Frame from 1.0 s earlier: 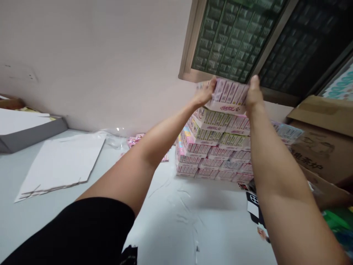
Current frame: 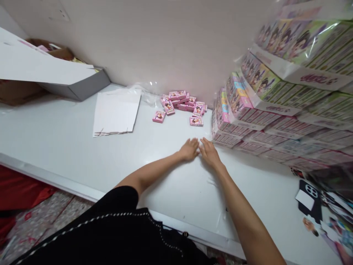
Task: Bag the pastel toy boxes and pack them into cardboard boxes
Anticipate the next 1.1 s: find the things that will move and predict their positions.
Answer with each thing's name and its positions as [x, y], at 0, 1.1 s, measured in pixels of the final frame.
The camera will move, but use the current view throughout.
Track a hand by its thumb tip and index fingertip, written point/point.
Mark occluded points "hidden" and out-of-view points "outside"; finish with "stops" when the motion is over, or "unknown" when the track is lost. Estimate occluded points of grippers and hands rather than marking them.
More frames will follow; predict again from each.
clear plastic film scraps: [207, 173] [209, 195]
left hand: [200, 153]/[200, 145] [176, 208]/[187, 174]
right hand: [201, 145]/[201, 138] [231, 212]/[240, 194]

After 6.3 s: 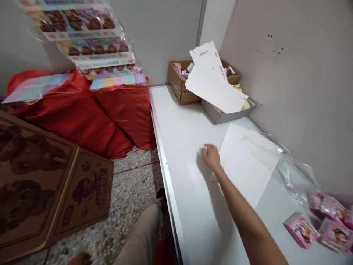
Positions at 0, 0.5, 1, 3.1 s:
right hand: [203, 149]/[204, 146] [186, 125]/[184, 124] unknown

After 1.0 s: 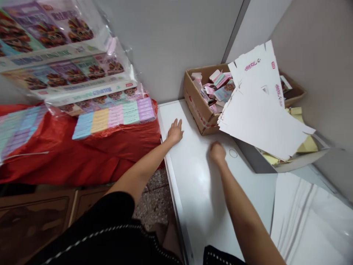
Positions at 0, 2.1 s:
left hand: [182, 132]/[182, 123] outside

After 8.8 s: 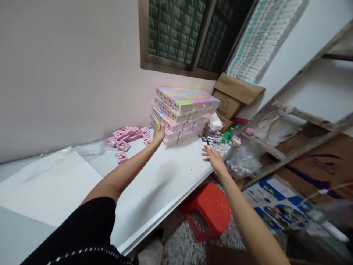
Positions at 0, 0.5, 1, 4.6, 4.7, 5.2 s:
bagged pastel toy boxes, green end row: [176, 99] [172, 96] [169, 101] hidden hidden hidden
right hand: [208, 145]/[203, 146] [187, 103]/[189, 105] [176, 105]/[178, 106] unknown

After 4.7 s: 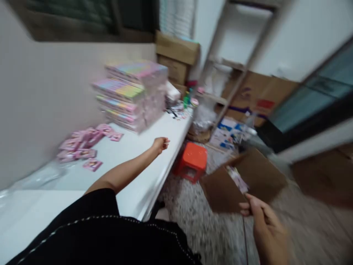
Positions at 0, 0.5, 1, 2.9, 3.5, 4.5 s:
left hand: [167, 138]/[166, 138] [111, 114]/[114, 115] [97, 95]/[104, 95] unknown
right hand: [253, 201]/[247, 197] [131, 98]/[138, 101] [123, 92]/[124, 94] unknown

